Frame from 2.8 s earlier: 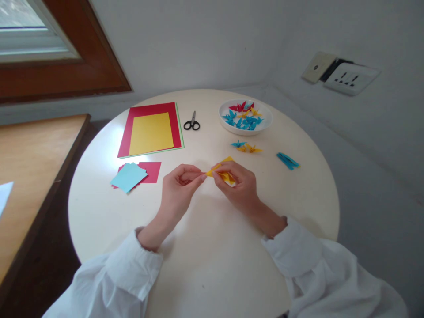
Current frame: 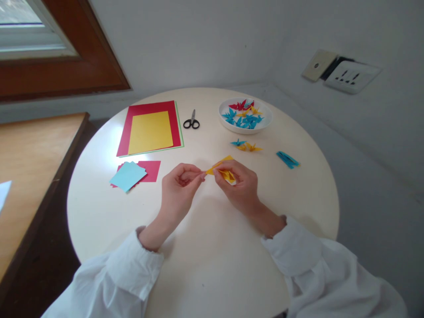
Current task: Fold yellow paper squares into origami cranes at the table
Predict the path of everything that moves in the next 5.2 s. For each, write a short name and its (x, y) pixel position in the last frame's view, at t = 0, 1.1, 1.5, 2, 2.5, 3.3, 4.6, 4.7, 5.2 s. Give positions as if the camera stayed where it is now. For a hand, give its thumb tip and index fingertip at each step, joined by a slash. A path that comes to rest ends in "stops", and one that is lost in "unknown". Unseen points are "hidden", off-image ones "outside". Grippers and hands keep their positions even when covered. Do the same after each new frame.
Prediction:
partly folded yellow origami paper: (220, 174) (219, 174) (219, 175) (213, 174) (203, 171) (198, 170) (198, 174) stops
right hand: (216, 171)/(215, 173) (213, 172)/(212, 176) (212, 172)/(211, 177) (208, 175)/(207, 174) (209, 174)/(208, 176) (209, 173)/(206, 170) (210, 175)/(208, 175) stops

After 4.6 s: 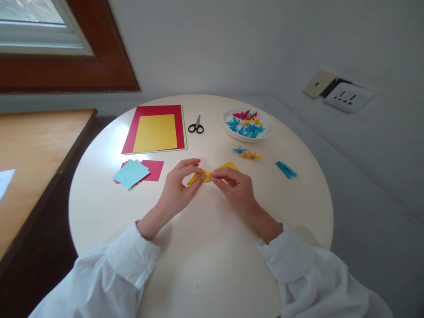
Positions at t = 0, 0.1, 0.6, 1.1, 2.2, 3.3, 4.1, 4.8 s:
left hand: (204, 176)/(206, 176) (205, 176)/(206, 175) (207, 174)/(207, 176) (205, 175)/(204, 176) (210, 176)/(203, 178) (210, 176)/(201, 179) (206, 174)/(198, 172) (207, 175)/(199, 172)

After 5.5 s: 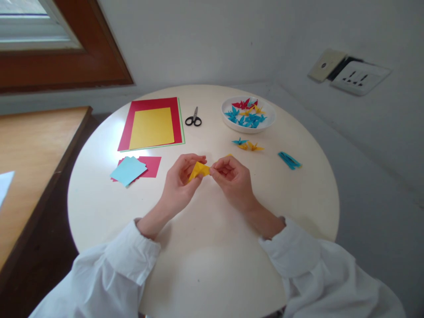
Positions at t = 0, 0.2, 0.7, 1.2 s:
left hand: (207, 173)/(202, 163) (203, 176)/(207, 159) (202, 181)/(211, 160) (206, 179)/(208, 157)

